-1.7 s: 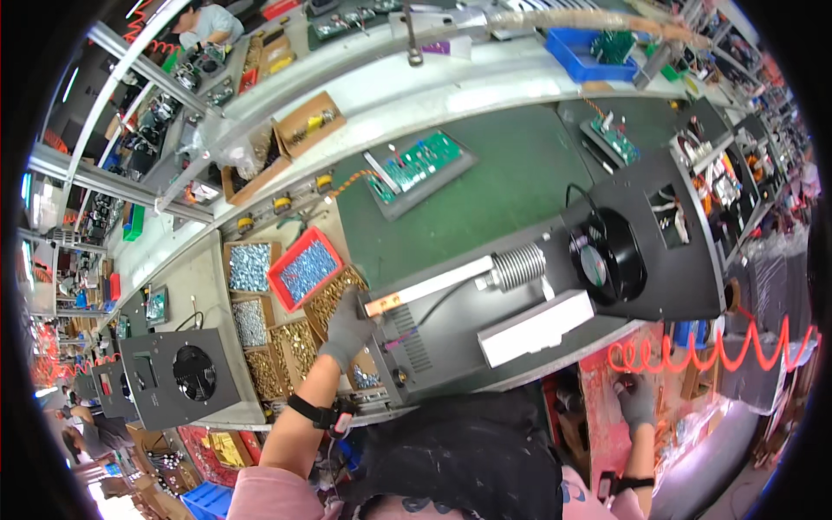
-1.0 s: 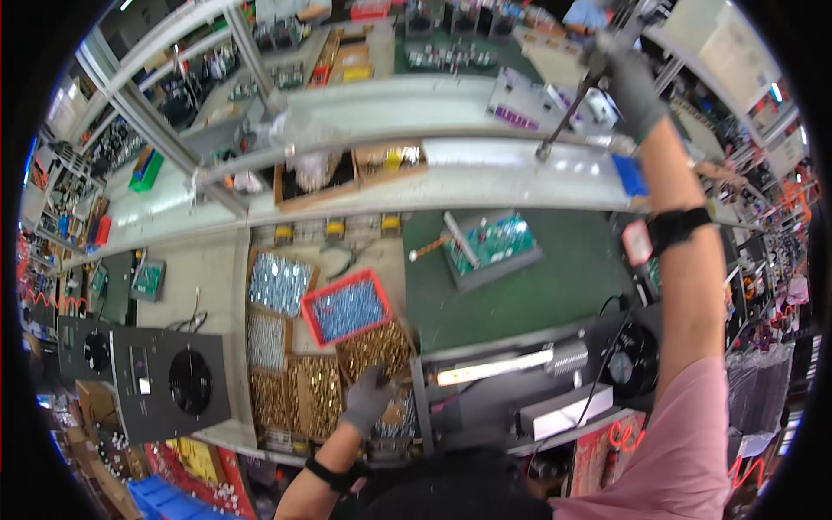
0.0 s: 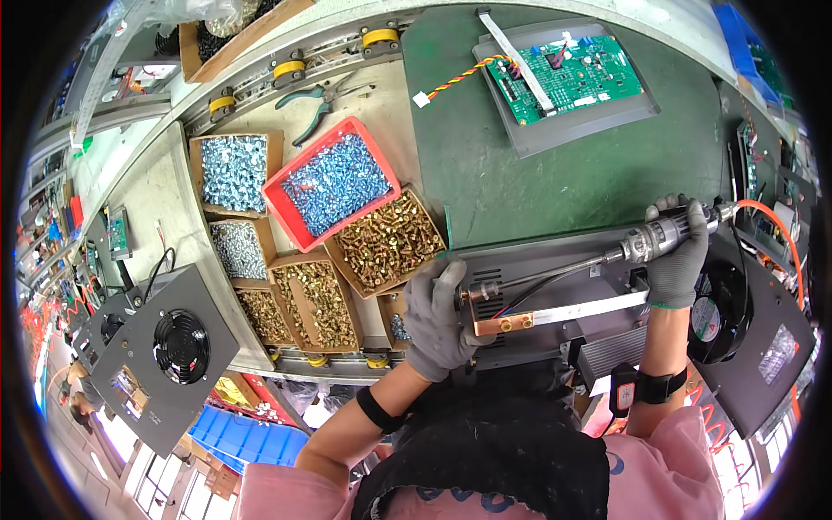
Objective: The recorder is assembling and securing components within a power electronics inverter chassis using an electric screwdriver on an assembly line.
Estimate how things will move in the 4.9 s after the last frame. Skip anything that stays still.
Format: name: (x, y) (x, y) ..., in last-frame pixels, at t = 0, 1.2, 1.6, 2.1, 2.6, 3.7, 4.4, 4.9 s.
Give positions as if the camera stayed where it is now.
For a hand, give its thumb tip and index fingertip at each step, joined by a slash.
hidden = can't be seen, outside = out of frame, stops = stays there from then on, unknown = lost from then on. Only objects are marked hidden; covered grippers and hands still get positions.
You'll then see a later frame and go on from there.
dark gray inverter chassis with fan: (601, 312) (604, 298) (560, 285) (542, 285) (561, 308) (628, 278) (669, 319) (641, 287)
silver pneumatic driver with long socket shaft: (650, 240) (634, 202) hidden hidden hidden hidden hidden hidden
green work pallet: (566, 175) (566, 175) (537, 167) (505, 157) (438, 238) stops
left hand: (495, 325)/(456, 265) (477, 288)/(459, 247) (418, 294)/(398, 264) (386, 297)/(357, 262) (355, 324)/(337, 318) (688, 82)/(656, 33) (501, 222)/(508, 191) (430, 361)/(419, 344)
right hand: (696, 206)/(683, 201) (677, 173)/(668, 170) unknown

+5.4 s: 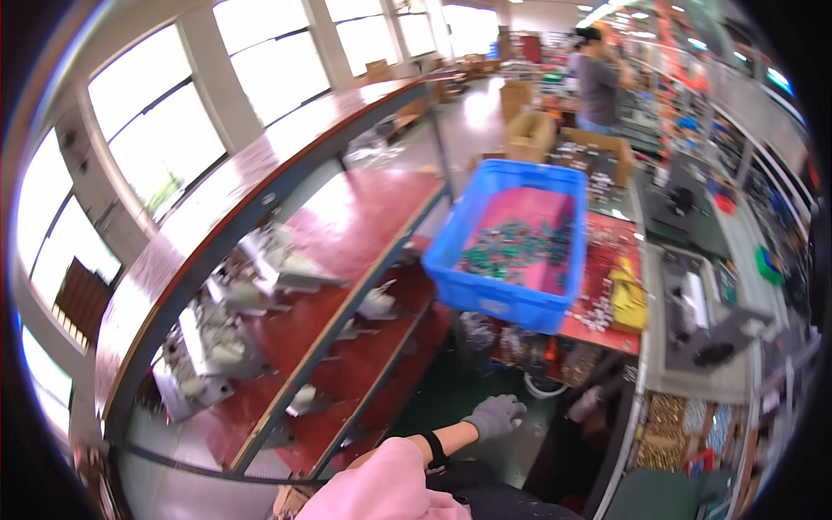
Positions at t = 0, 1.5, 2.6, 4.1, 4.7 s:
metal mounting plate with heat sink and power modules: hidden (378, 231) (596, 362) hidden hidden
left hand: (519, 422)/(523, 414) (328, 262)/(333, 261) (548, 264)/(563, 276) unknown
right hand: outside (450, 247)/(452, 230) (668, 491)/(680, 481) unknown

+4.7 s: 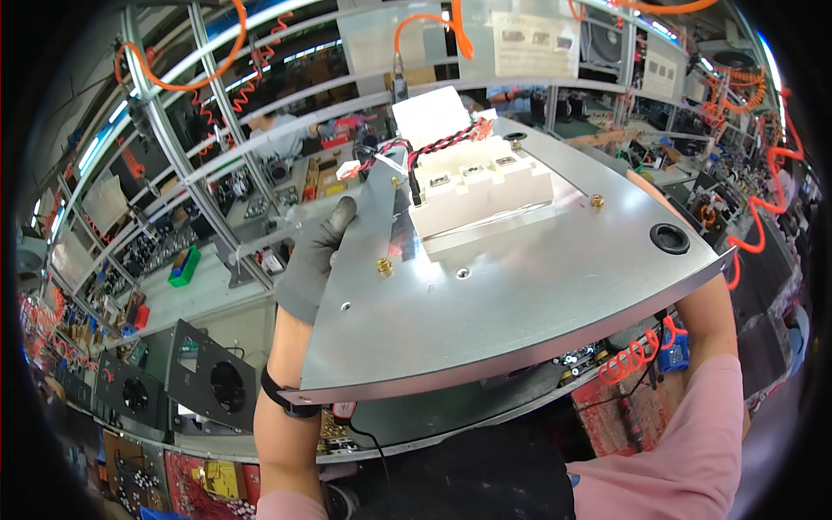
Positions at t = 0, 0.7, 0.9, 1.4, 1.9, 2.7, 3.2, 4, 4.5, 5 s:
metal mounting plate with heat sink and power modules: (487, 247) (492, 264) (497, 280) (494, 292) (489, 291) stops
red and silver pneumatic screwdriver: hidden hidden hidden hidden hidden hidden (624, 413) (623, 408) (545, 443) (529, 456)
left hand: (347, 208)/(377, 207) (450, 276)/(453, 274) (459, 292)/(460, 296) (456, 303)/(457, 307) (460, 324)/(461, 338) (315, 420)/(308, 413) (291, 429)/(289, 425) (412, 417)/(417, 418) (482, 398)/(489, 397) (483, 403)/(491, 397)
right hand: (552, 166)/(541, 161) (523, 219)/(518, 217) (524, 234)/(518, 231) (524, 260)/(517, 256) (530, 262)/(526, 251) (673, 270)/(663, 269) (658, 393)/(656, 390) (627, 411)/(622, 401) (546, 464)/(551, 448) (530, 470)/(528, 471)

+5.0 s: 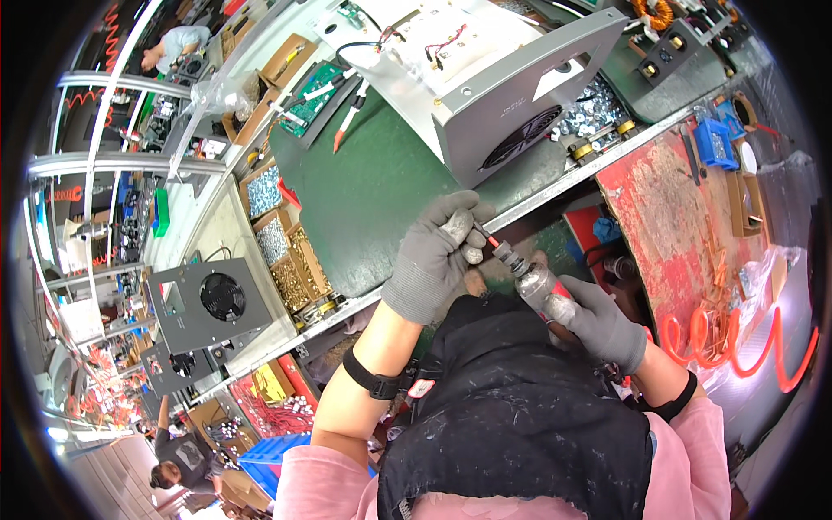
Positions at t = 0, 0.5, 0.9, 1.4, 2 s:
red and silver pneumatic screwdriver: (542, 291) (524, 254) (524, 247) (552, 263) (622, 268)
brass screw: (473, 222) (471, 173) (469, 171) (466, 169) hidden
left hand: (460, 210)/(472, 198) (440, 151)/(449, 154) (448, 159)/(448, 169) (481, 195)/(494, 203) (561, 167)/(559, 188)
right hand: (547, 311)/(548, 303) (513, 299)/(529, 265) (518, 286)/(538, 259) (538, 308)/(559, 261) (604, 309)/(613, 276)

